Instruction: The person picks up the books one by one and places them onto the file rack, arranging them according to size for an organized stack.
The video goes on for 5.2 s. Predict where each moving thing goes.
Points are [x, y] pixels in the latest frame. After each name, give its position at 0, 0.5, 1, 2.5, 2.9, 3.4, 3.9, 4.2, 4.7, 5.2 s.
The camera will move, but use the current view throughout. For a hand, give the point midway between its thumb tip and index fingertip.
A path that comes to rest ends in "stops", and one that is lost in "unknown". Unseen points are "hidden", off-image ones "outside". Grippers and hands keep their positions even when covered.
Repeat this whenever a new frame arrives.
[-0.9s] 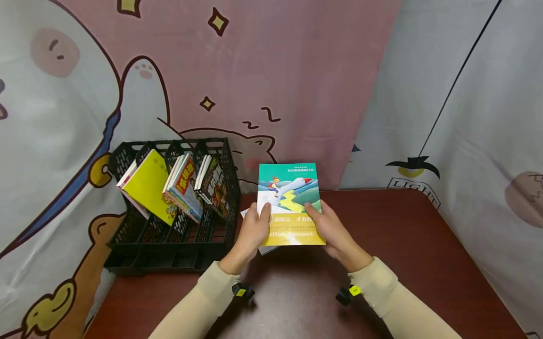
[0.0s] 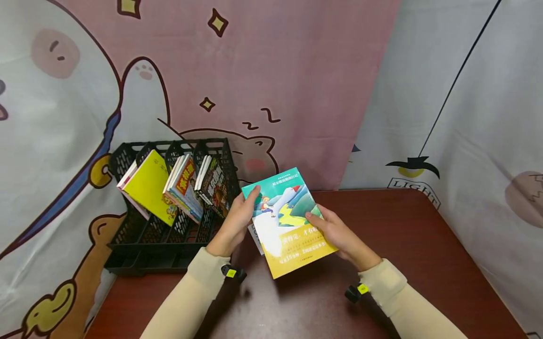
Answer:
teal and yellow book: [287, 222] [285, 225] [277, 223] [167, 231] [142, 225] [115, 208] [116, 179] [125, 170] [150, 172] [159, 174]
left hand: [263, 189] [269, 192] [261, 192] [143, 206] [113, 206] [84, 190] [95, 164] [107, 155] [141, 159] [152, 162]
right hand: [306, 212] [302, 213] [298, 218] [232, 232] [227, 232] stops

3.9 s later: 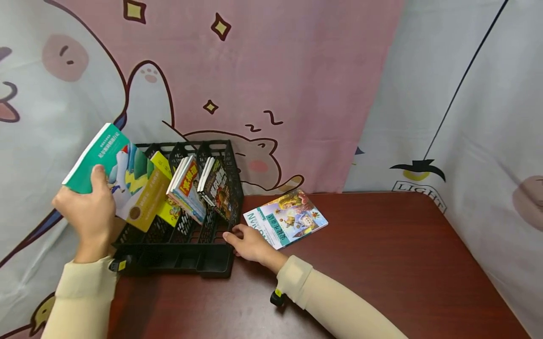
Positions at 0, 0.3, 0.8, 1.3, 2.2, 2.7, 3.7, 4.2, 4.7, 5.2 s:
teal and yellow book: [121, 180] [130, 171] [155, 173] [163, 175] [167, 189] stops
left hand: [101, 165] [112, 156] [145, 161] [156, 164] [165, 178] [172, 168] [265, 220] [261, 229] [257, 227] [259, 221]
right hand: [229, 234] [229, 234] [229, 234] [229, 234] [229, 234] [236, 235] [311, 205] [315, 208] [320, 208] [320, 205]

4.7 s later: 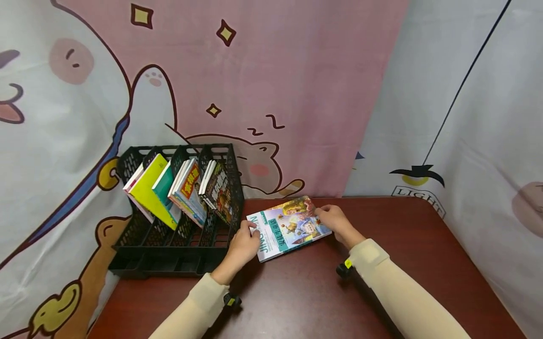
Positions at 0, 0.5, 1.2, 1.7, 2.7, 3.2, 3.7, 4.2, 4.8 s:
white illustrated JINGDIAN book: [288, 227] [295, 223] [295, 214] [291, 217] [297, 249] [290, 221] [281, 225] [267, 228] [228, 218]
left hand: [258, 230] [260, 224] [260, 210] [257, 211] [271, 215] [263, 195] [268, 192] [259, 194] [214, 188]
right hand: [320, 211] [321, 208] [329, 201] [322, 204] [313, 229] [315, 214] [303, 222] [292, 238] [275, 248]

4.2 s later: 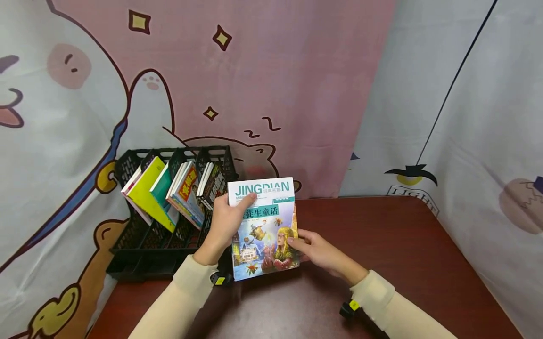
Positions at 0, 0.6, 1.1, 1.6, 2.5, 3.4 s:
white illustrated JINGDIAN book: [264, 228] [226, 219] [183, 226] [147, 231] [92, 229] [91, 214]
left hand: [256, 195] [212, 189] [165, 198] [120, 207] [53, 212] [65, 193]
right hand: [289, 238] [272, 248] [240, 249] [228, 243] stops

